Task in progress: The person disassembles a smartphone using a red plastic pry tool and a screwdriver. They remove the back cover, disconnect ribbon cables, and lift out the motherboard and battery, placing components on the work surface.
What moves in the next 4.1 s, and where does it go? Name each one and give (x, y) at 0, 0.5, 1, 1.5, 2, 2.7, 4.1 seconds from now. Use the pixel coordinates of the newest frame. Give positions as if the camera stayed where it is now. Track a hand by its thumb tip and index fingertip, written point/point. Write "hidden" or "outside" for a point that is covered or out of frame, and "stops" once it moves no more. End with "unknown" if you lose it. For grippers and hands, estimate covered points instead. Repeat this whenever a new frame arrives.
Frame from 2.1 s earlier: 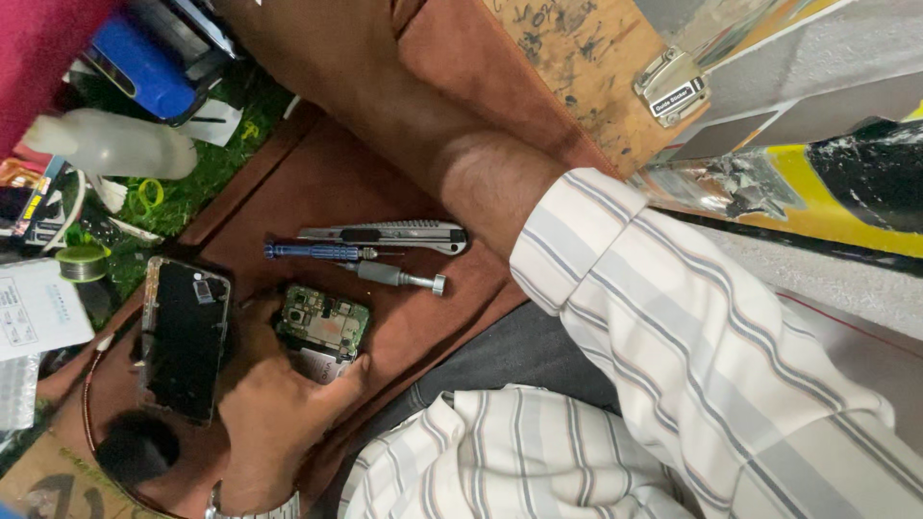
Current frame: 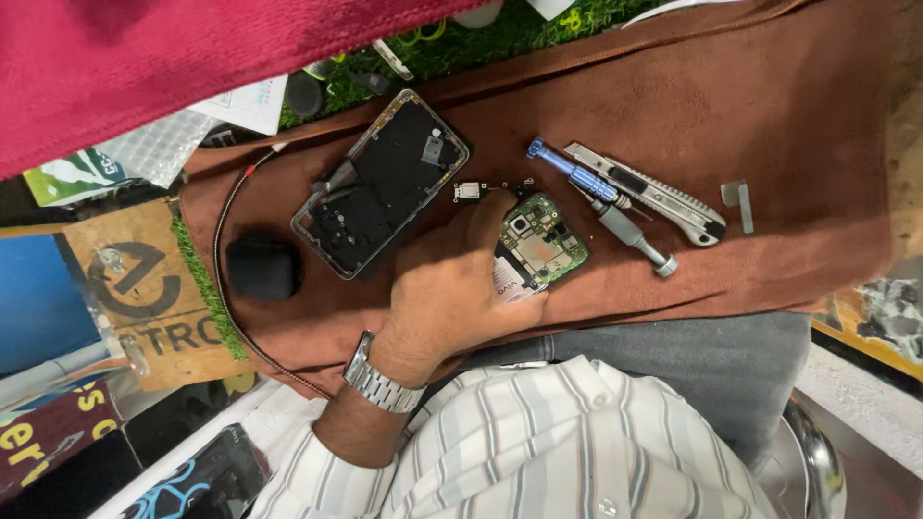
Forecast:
red tweezers: hidden (775, 254) (763, 249) (668, 310) (851, 238) (767, 453) (637, 328)
left hand: (543, 282)/(506, 191) (546, 297)/(519, 201) (573, 267)/(571, 168) (564, 286)/(571, 186) (556, 293)/(566, 191) (543, 286)/(553, 185) (556, 263)/(559, 182)

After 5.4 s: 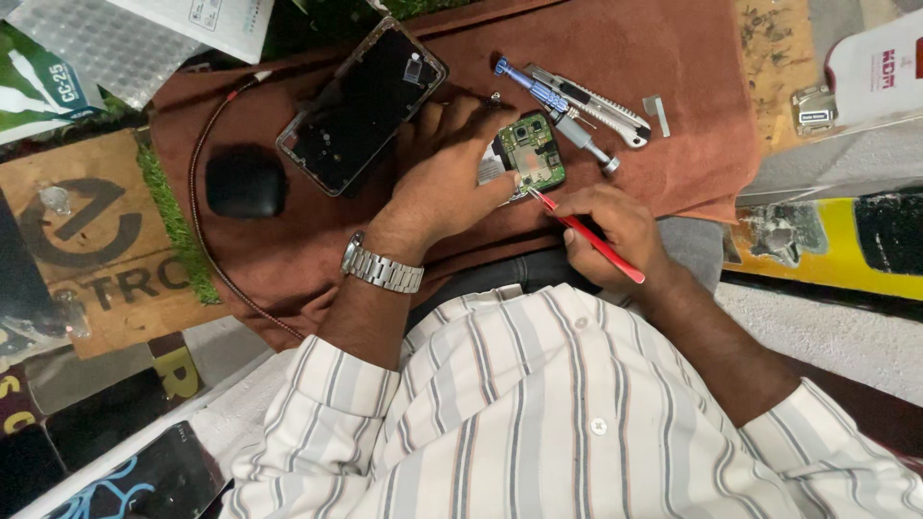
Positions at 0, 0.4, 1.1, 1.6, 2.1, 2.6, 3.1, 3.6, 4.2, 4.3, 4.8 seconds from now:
red tweezers: (586, 235) (577, 244) (584, 233) (565, 244) (566, 245) (576, 242) (577, 240) (553, 246) (567, 231) stops
left hand: (517, 188)/(512, 114) (512, 177)/(513, 116) (499, 175)/(512, 120) (499, 178)/(512, 120) (498, 183)/(511, 125) (498, 184)/(511, 127) (495, 186)/(511, 126) stops
right hand: (576, 230)/(563, 211) (571, 238)/(561, 219) (570, 231)/(565, 207) (554, 243)/(544, 221) (551, 246)/(544, 226) (557, 242)/(550, 221) (556, 239)/(552, 217) (540, 248)/(533, 230) (546, 229)/(549, 208) stops

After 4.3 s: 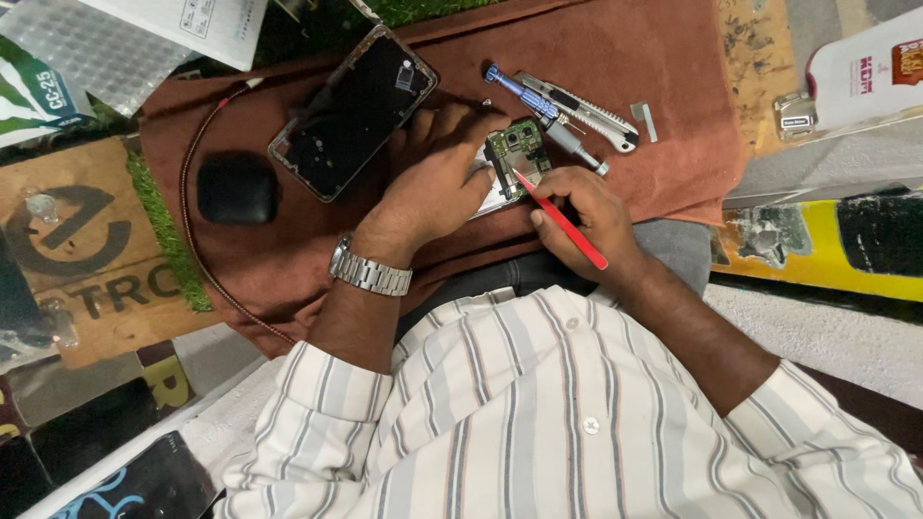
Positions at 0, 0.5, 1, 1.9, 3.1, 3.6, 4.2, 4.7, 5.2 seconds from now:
opened smartphone with exposed battery and board: (486, 172) (486, 172) (486, 172) (486, 172) (486, 172) (482, 185) (507, 159) (468, 108) (487, 127)
red tweezers: (560, 219) (559, 221) (529, 218) (605, 194) (631, 192) (635, 190) (612, 190) (545, 196) (543, 208)
left hand: (488, 178)/(503, 119) (486, 181)/(502, 121) (487, 181)/(503, 153) (492, 185)/(514, 159) (485, 189)/(507, 169) (440, 233)/(439, 167) (489, 177)/(491, 158) (407, 98)/(504, 81) (411, 101)/(521, 102)
right hand: (539, 217)/(541, 196) (534, 218)/(538, 200) (522, 232)/(515, 215) (596, 182)/(583, 170) (606, 175)/(618, 159) (614, 175)/(630, 154) (598, 189)/(607, 157) (526, 219)/(536, 167) (540, 185)/(549, 139)

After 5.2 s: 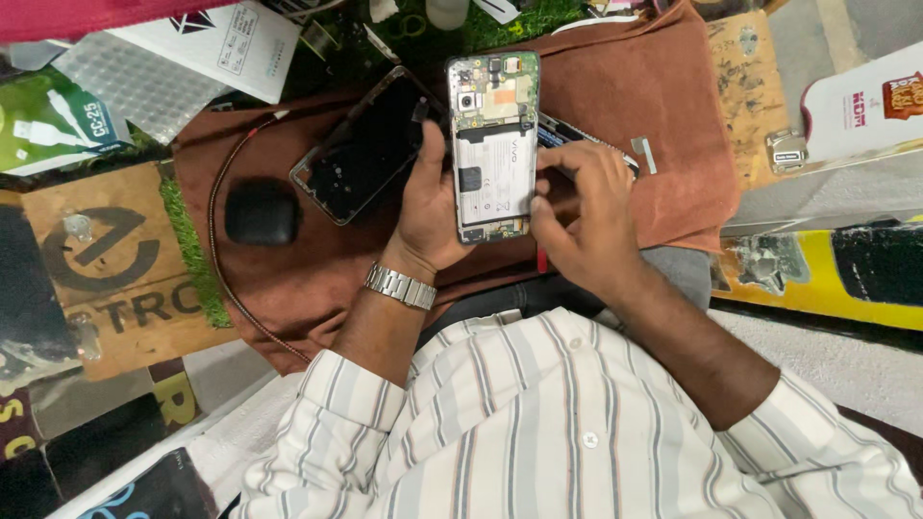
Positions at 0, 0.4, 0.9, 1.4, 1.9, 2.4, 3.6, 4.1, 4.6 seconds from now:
opened smartphone with exposed battery and board: (493, 147) (515, 159) (522, 167) (523, 165) (505, 155) (502, 150) (490, 137) (469, 148) (463, 181)
red tweezers: (542, 223) (542, 223) (542, 223) (542, 223) (542, 223) (542, 223) (542, 223) (593, 207) (633, 221)
left hand: (423, 123)/(525, 125) (448, 128)/(540, 134) (472, 136)/(547, 147) (472, 134)/(551, 150) (460, 129)/(534, 138) (450, 123)/(529, 132) (428, 113)/(524, 117) (447, 141)/(505, 112) (419, 173)/(446, 104)
right hand: (543, 201)/(551, 158) (566, 154)/(564, 120) (568, 167)/(572, 141) (579, 156)/(577, 127) (579, 166)/(581, 162) (604, 202)/(609, 199) (550, 213)/(560, 198) (601, 196)/(616, 171) (605, 201)/(595, 197)

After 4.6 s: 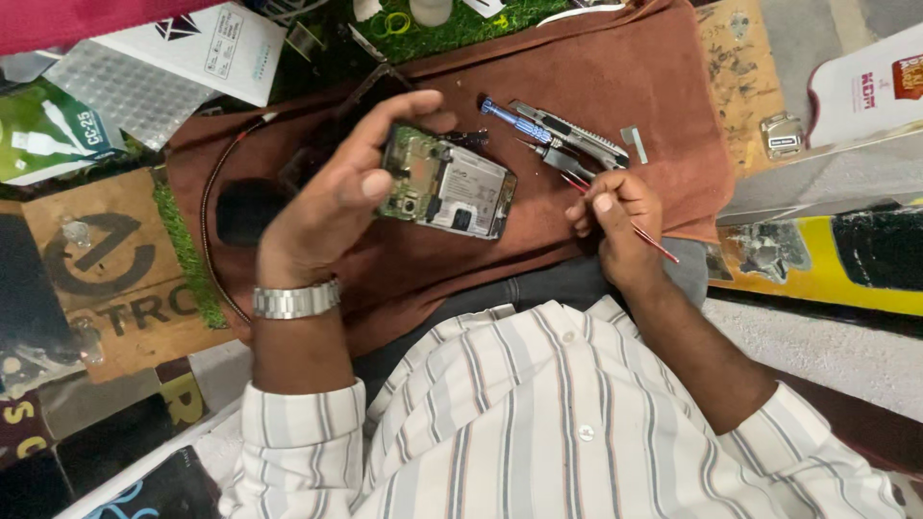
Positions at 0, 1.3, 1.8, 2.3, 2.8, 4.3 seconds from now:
opened smartphone with exposed battery and board: (447, 183) (469, 237) stops
red tweezers: (623, 219) (551, 237) (556, 226) (558, 228) (572, 224) (616, 195)
left hand: (399, 178)/(429, 106) (503, 207)/(505, 174) (498, 180)/(492, 176) (495, 186)/(490, 182) (505, 183)/(510, 167) (516, 199)/(517, 192)
right hand: (599, 197)/(589, 194) (523, 289)/(534, 220) (525, 260)/(535, 209) (526, 263)/(536, 209) (548, 218)/(553, 193) (578, 196)/(573, 187)

